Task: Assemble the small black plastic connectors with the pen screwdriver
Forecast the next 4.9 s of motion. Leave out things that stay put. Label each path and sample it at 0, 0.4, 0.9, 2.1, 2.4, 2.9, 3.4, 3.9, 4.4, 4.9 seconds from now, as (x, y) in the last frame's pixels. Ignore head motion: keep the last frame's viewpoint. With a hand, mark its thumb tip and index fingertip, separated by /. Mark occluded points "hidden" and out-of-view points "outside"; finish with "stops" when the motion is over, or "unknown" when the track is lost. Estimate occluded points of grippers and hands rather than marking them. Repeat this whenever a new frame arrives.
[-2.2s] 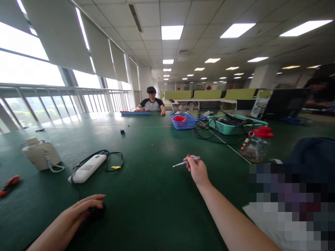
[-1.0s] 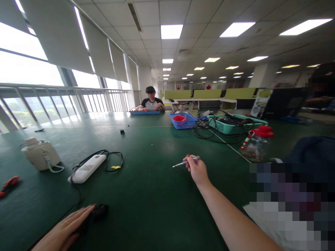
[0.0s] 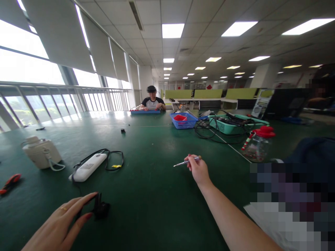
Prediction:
silver pen screwdriver: (187, 162) (187, 162) (187, 161) (185, 158) (179, 163) (175, 170) (174, 175) (173, 175) (173, 178) (173, 178)
small black plastic connector: (101, 208) (104, 205) (105, 206) (167, 174) (166, 167) stops
left hand: (91, 214)/(96, 195) (102, 211)/(106, 197) (102, 211)/(108, 196) (168, 176)/(170, 171) (168, 169)/(169, 163) (167, 168)/(169, 162) stops
right hand: (188, 154)/(185, 163) (188, 154)/(185, 163) (188, 154)/(185, 163) (184, 155)/(180, 158) (177, 161)/(174, 163) (171, 169)/(169, 173) (168, 174)/(166, 176) stops

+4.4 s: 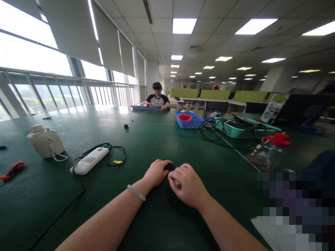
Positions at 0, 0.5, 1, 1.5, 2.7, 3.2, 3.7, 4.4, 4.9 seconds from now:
silver pen screwdriver: (176, 181) (176, 182) (177, 179) (175, 183) (181, 171) (188, 164) (192, 163) (185, 167) (187, 169)
left hand: (168, 170)/(172, 162) (168, 170)/(172, 162) (168, 170)/(172, 162) (167, 170)/(171, 161) (169, 171)/(169, 160) (169, 171)/(171, 158) (169, 171)/(174, 156) (169, 173)/(172, 162) (169, 174)/(171, 164)
right hand: (170, 178)/(169, 181) (171, 177)/(169, 181) (172, 176)/(169, 178) (170, 179)/(169, 183) (178, 169)/(175, 173) (189, 159)/(185, 164) (193, 157)/(190, 160) (182, 162)/(180, 169) (183, 162)/(182, 172)

